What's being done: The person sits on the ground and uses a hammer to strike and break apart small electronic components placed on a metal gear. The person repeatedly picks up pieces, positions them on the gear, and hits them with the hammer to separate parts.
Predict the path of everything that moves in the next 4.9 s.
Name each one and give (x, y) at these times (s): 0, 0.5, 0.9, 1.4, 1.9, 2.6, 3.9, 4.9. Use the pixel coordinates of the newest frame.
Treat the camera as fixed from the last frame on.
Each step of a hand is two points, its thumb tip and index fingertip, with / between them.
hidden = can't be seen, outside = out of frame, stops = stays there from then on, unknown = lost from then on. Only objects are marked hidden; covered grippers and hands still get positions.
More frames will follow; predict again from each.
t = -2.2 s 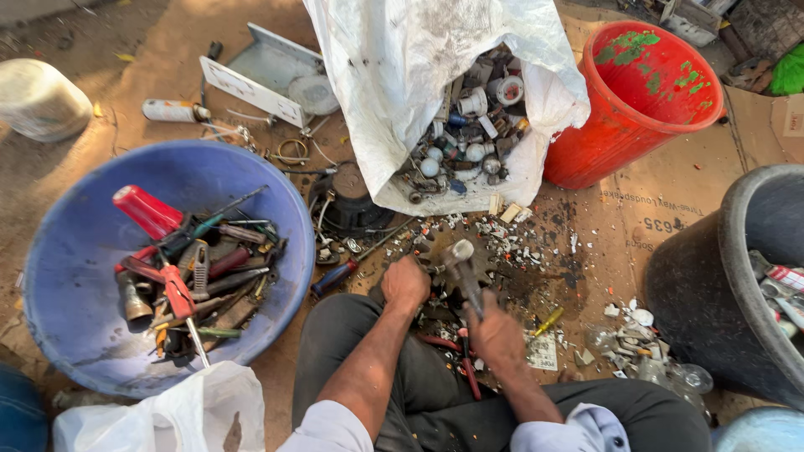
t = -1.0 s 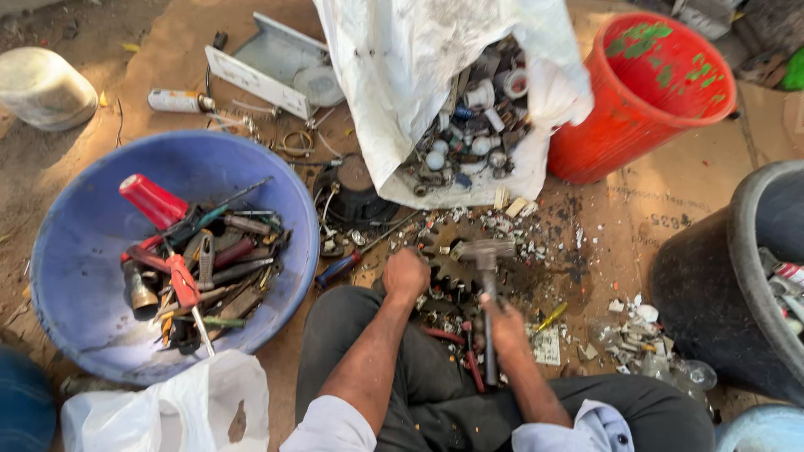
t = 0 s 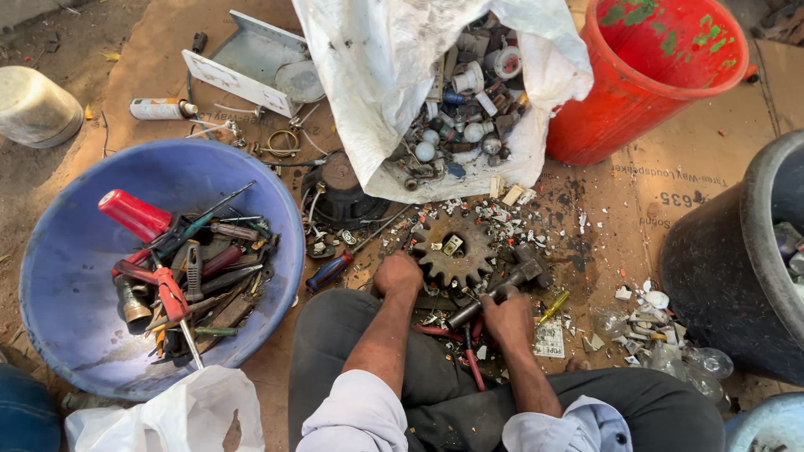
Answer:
small metal electrical component: hidden hidden (437, 249) (464, 295) (466, 320) (470, 321) (476, 325) hidden
left hand: (407, 263)/(403, 267) (405, 270)/(403, 276) (406, 255)/(405, 256) (457, 293)/(463, 291) (459, 312)/(467, 317) (458, 312)/(465, 321) (468, 324)/(478, 326) (468, 284)/(522, 308)
right hand: (484, 297)/(493, 295) (452, 259)/(455, 250) (439, 250)/(444, 244) (473, 298)/(468, 297) (474, 330)/(478, 321) (475, 328)/(474, 321) (486, 325)/(480, 325) (522, 302)/(513, 308)

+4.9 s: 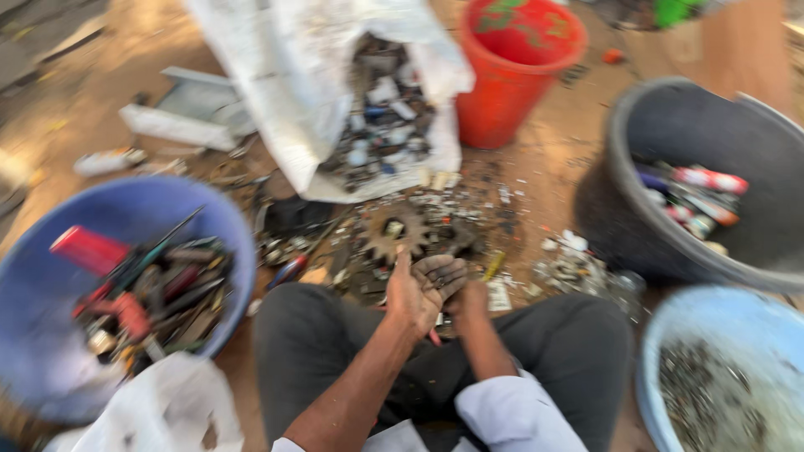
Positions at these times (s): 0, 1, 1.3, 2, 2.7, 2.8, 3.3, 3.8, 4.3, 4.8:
red-handled pliers: (414, 315) (414, 315) (414, 315) (414, 315) (414, 315) (414, 315) (414, 315) (414, 315) (375, 310) (371, 295)
left hand: (399, 252)/(446, 261) (651, 310)/(665, 311) (739, 313)/(757, 337) (291, 242)/(297, 243) (296, 236)/(301, 237) (292, 234)/(297, 235) (307, 238)/(311, 239) (316, 229)/(320, 234) (315, 226)/(319, 233) (283, 229)/(288, 231)
right hand: (457, 267)/(451, 274) (434, 274)/(428, 276) (435, 278)/(430, 279) (406, 273)/(407, 271) (413, 299)/(409, 295) (392, 301)/(392, 297) (392, 299)/(376, 284) (394, 299)/(390, 289) (379, 334)/(378, 328) (377, 296)/(375, 289)

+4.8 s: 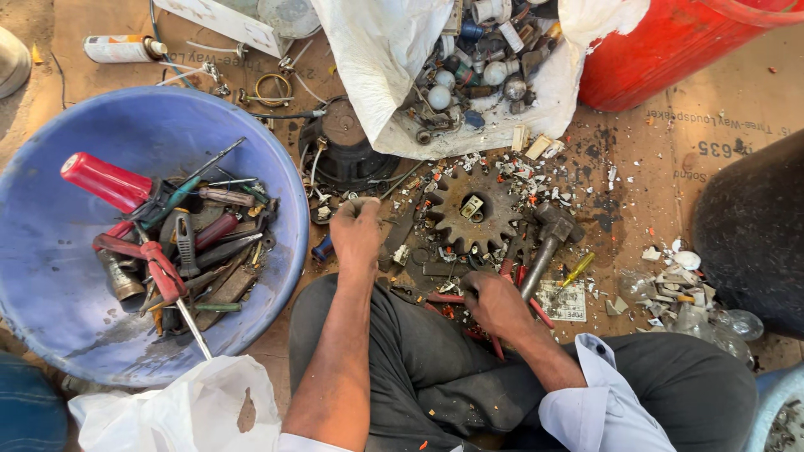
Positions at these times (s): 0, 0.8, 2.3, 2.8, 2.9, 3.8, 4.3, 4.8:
metal hammer with dark handle: (543, 256) (550, 251) (563, 249) stops
left hand: (374, 201)/(378, 203) (424, 231)/(412, 228) (429, 235)/(423, 236) (449, 245)/(443, 233) (463, 257)/(460, 236) (466, 248)/(465, 256) (461, 244)/(459, 240) (463, 255)/(462, 253)
right hand: (466, 294)/(463, 283) (533, 264)/(564, 242) (528, 267)/(535, 262) (490, 255)/(485, 253) (491, 253)/(485, 253) (491, 253)/(483, 244) (489, 248)/(484, 243) (503, 238)/(499, 233)

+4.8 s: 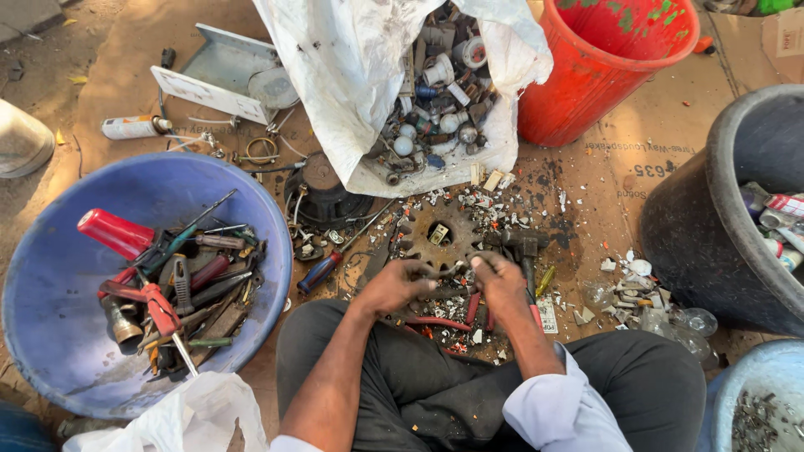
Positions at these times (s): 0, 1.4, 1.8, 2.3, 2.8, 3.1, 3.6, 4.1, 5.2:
metal hammer with dark handle: (528, 267) (504, 227) (455, 238) (450, 237) (459, 240) (475, 264) stops
small component with thin metal strip: hidden (406, 247) (411, 248) (406, 252) (405, 250) (391, 243) hidden hidden (457, 295)
left hand: (432, 279)/(432, 278) (391, 259)/(390, 271) (392, 260)/(394, 265) (386, 261)/(387, 272) (390, 256)/(389, 265) (393, 241)/(388, 241) (436, 282)/(434, 273) (448, 309)/(435, 293) (452, 295)/(456, 295)
right hand: (470, 261)/(467, 257) (486, 248)/(504, 239) (443, 254)/(462, 232) (442, 252)/(456, 229) (452, 257)/(466, 245) (461, 271)/(467, 277) (474, 269)/(469, 265) (477, 302)/(478, 297) (463, 298)/(463, 285)

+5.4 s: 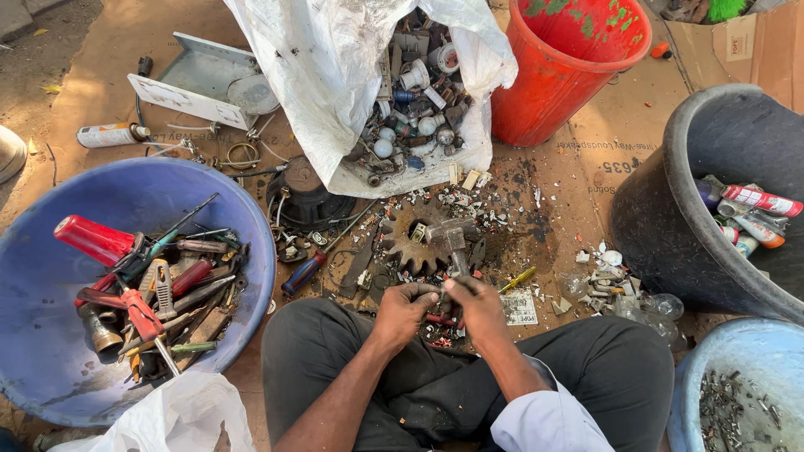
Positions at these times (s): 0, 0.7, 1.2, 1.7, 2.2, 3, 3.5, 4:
metal hammer with dark handle: (459, 260) (459, 260) (466, 270) (458, 264) (434, 257) (416, 265) (410, 276) (462, 280)
small component with thin metal strip: (442, 290) hidden hidden hidden hidden hidden hidden (412, 254)
left hand: (435, 295)/(439, 295) (424, 299)/(423, 296) (424, 288)/(425, 286) (398, 273)/(401, 276) (397, 273)/(404, 274) (398, 271)/(401, 276) (397, 268)/(404, 270) (407, 261)/(407, 263)
right hand: (449, 287)/(446, 285) (442, 298)/(438, 287) (467, 272)/(463, 267) (444, 276)/(451, 287) (432, 279)/(446, 266) (422, 280)/(435, 261) (426, 288)/(444, 266) (454, 269)/(454, 278)

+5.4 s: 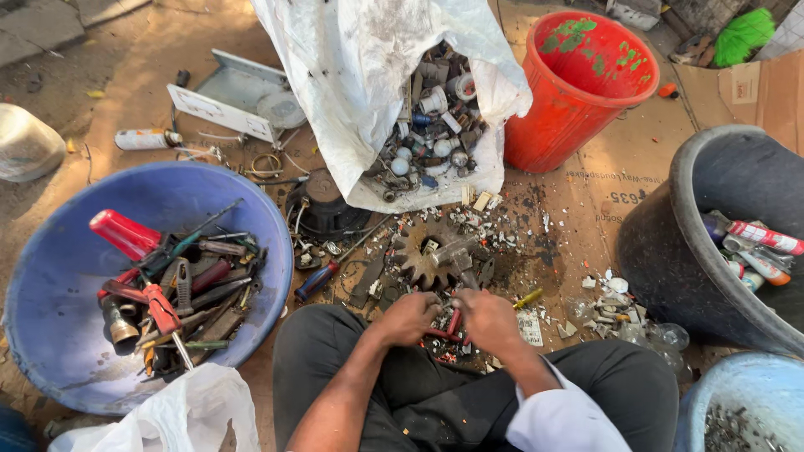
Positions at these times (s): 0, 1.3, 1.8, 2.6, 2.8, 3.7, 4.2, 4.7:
small component with thin metal strip: hidden hidden hidden (443, 301) (438, 302) (427, 295) hidden hidden
left hand: (442, 304)/(441, 308) (427, 302)/(420, 300) (437, 392)/(441, 380) (422, 311)/(431, 310) (432, 291)/(444, 305) (411, 276)/(422, 281) (454, 390)/(449, 392) outside
right hand: (459, 297)/(458, 298) (450, 313)/(445, 307) (464, 389)/(471, 380) (470, 318)/(458, 329) (446, 308)/(440, 318) (445, 307)/(439, 322) (470, 376)/(478, 394) unknown

